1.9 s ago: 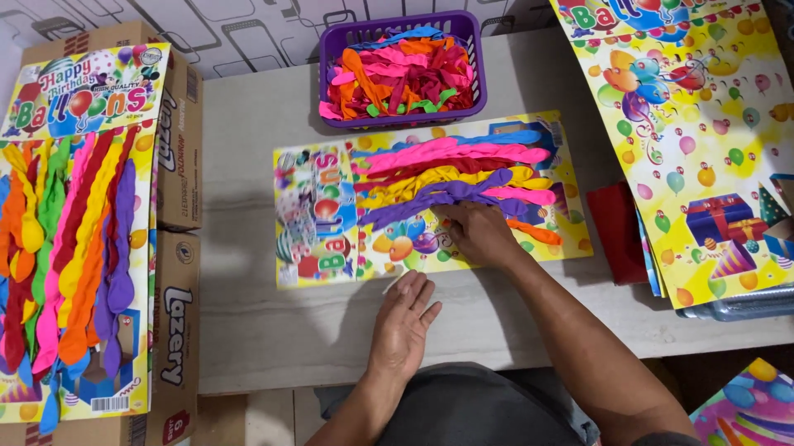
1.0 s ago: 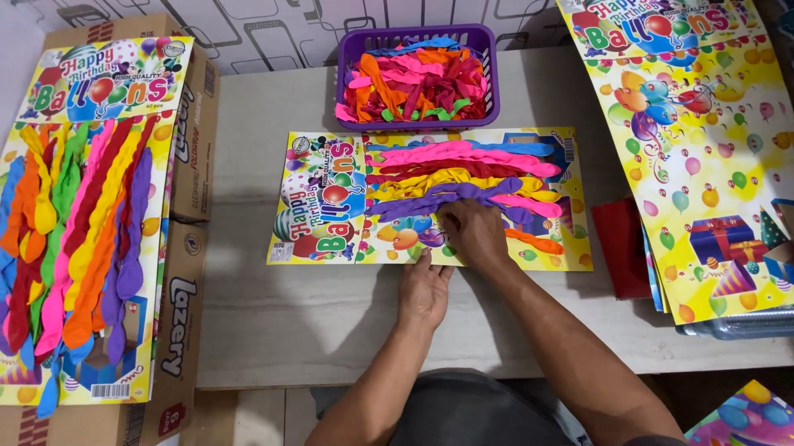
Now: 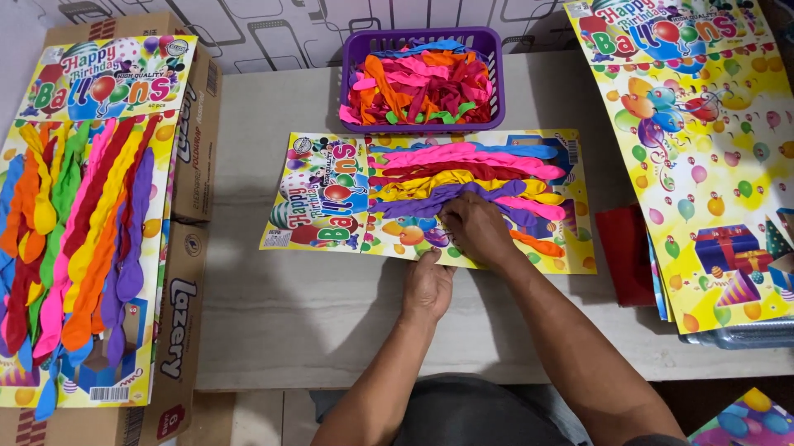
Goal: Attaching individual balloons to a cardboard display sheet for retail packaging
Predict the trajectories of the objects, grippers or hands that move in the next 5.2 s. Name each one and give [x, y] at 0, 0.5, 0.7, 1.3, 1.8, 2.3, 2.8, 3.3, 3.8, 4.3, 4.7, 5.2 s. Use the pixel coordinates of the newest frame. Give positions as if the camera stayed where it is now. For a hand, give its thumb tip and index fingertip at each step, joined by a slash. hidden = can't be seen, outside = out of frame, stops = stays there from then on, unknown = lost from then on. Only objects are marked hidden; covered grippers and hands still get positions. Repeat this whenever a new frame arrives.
orange balloon: [521, 239] [524, 238] [524, 239] [521, 239] [521, 237] [522, 239] [541, 243] [479, 235] [506, 224] [530, 220] stops
orange balloon: hidden hidden hidden hidden hidden hidden hidden hidden hidden [378, 76] [382, 82] [420, 158]
left hand: [441, 249]/[432, 232] [436, 256]/[429, 229] [434, 257]/[428, 229] [431, 257]/[427, 227] [433, 255]/[430, 227] [423, 269]/[443, 283] [435, 245]/[440, 223] [440, 241]/[441, 215] [441, 244]/[441, 218] [391, 126]/[404, 113] [384, 129]/[400, 110] [418, 158]/[417, 157]
right hand: [446, 219]/[442, 214] [445, 218]/[444, 214] [444, 215]/[441, 213] [445, 216]/[436, 211] [447, 219]/[439, 208] [449, 219]/[443, 209] [462, 235]/[456, 220] [477, 243]/[479, 234] [533, 225]/[531, 215] [496, 209]/[493, 201] [494, 216]/[490, 208] [453, 169]/[432, 182]

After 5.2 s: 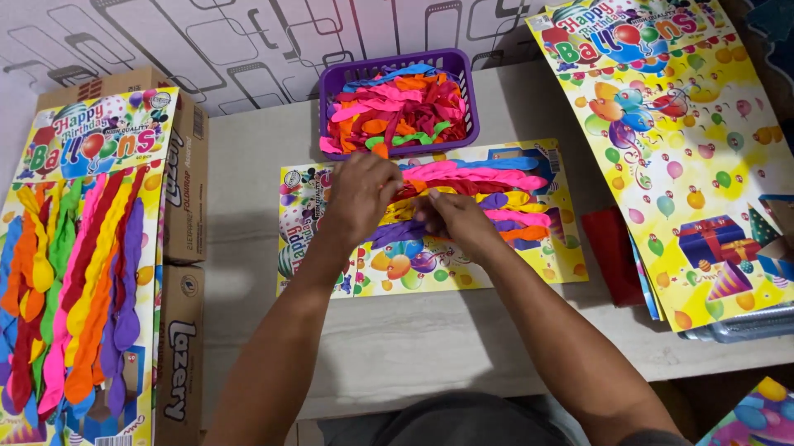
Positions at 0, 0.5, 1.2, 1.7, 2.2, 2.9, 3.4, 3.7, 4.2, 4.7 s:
orange balloon: [399, 183] [450, 195] [496, 240] [494, 239] [494, 238] stops
left hand: [399, 183]/[397, 182] [434, 230]/[435, 224] [411, 293]/[417, 266] [404, 267]/[411, 246] [409, 267]/[416, 254] stops
right hand: [433, 191]/[415, 205] [459, 176]/[455, 179] [444, 252]/[437, 245] [435, 250]/[431, 239] [433, 254]/[432, 247] [432, 248]/[432, 245] [430, 248]/[430, 246] [429, 249]/[431, 244] [428, 247]/[424, 244] [426, 248]/[424, 245]

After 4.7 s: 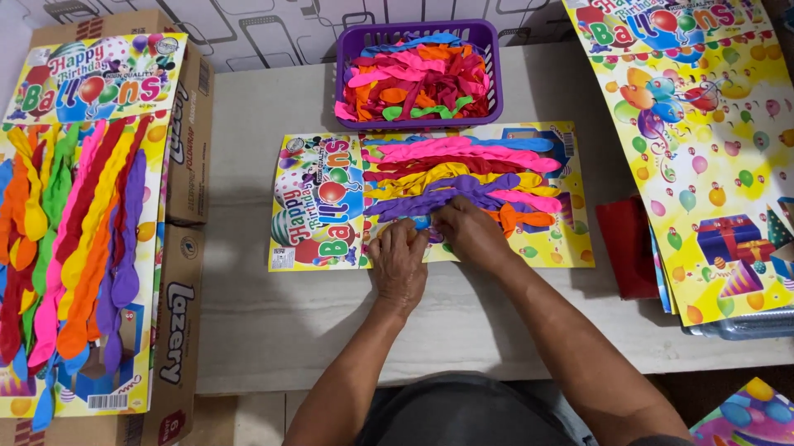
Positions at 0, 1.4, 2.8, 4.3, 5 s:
orange balloon: [504, 218] [510, 215] [481, 231] [484, 221] [484, 221]
left hand: [418, 250]/[427, 236] [423, 257]/[426, 233] [414, 259]/[440, 237] [387, 116]/[394, 103] [398, 116]/[400, 111]
right hand: [437, 227]/[434, 223] [441, 232]/[441, 226] [504, 231]/[498, 224] [420, 113]/[400, 96] [450, 109]/[444, 107]

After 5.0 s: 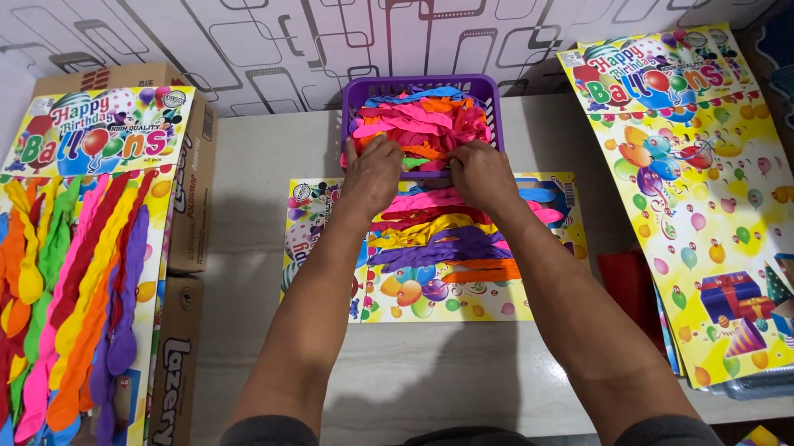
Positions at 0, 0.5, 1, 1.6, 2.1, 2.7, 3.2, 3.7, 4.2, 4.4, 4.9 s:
orange balloon: [422, 151] [417, 145] [417, 180] [465, 238] [520, 298] [517, 299] [515, 300] hidden hidden hidden hidden
left hand: [403, 164]/[405, 158] [397, 150]/[403, 145] [375, 201]/[387, 201] [409, 296]/[413, 289] [424, 295]/[420, 265] [408, 322]/[421, 284] [404, 294]/[412, 276] [405, 288]/[408, 284] stops
right hand: [455, 159]/[448, 156] [448, 162]/[445, 132] [463, 168]/[452, 157] [482, 245]/[470, 235] [444, 274]/[436, 269] [435, 273]/[432, 266] [429, 272]/[427, 264] [431, 271]/[426, 268] [423, 272]/[416, 271] [426, 279]/[421, 277] [430, 279]/[427, 276]

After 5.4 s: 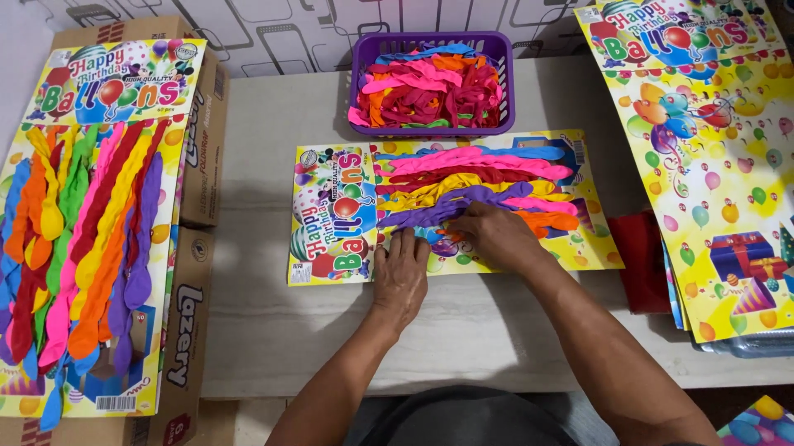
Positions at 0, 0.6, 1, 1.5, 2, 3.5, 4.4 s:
orange balloon: [459, 237] [493, 229] [498, 232] [505, 228] [503, 236] stops
orange balloon: hidden hidden hidden hidden hidden [408, 139] [445, 238]
left hand: [419, 260]/[423, 245] [420, 265]/[435, 234] [425, 276]/[433, 238] [414, 261]/[409, 237] [385, 175]/[379, 156] [420, 133]/[428, 126] [426, 246]/[429, 241]
right hand: [462, 234]/[449, 230] [527, 217]/[516, 210] [523, 218]/[514, 208] [552, 211]/[545, 200] [476, 164]/[473, 148] [402, 164]/[404, 107] [476, 237]/[475, 221]

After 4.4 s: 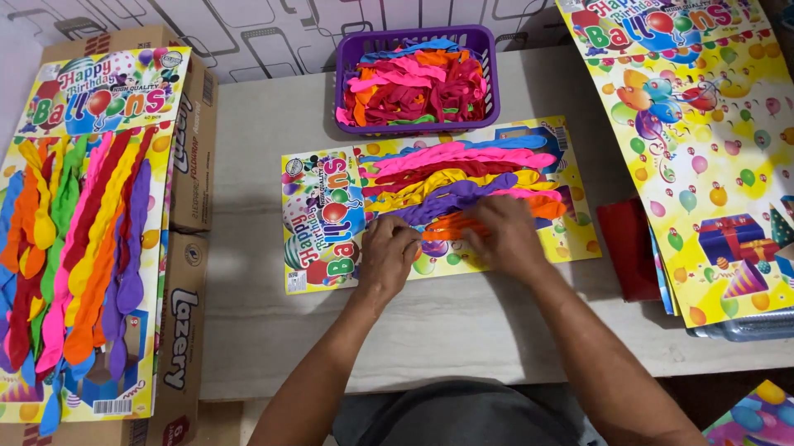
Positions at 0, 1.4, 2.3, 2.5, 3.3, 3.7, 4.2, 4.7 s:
orange balloon: [434, 234] [498, 240] stops
left hand: [416, 243]/[418, 238] [389, 263]/[401, 236] [397, 264]/[404, 242] [396, 264]/[405, 241] [392, 266]/[400, 241] [389, 267]/[398, 239] [386, 272]/[406, 245] [389, 266]/[396, 242]
right hand: [465, 232]/[463, 216] [422, 234]/[418, 229] [414, 244]/[412, 238] [415, 243]/[414, 238] [416, 249]/[412, 246] [419, 249]/[405, 241] [425, 245]/[416, 233] [421, 245]/[412, 242]

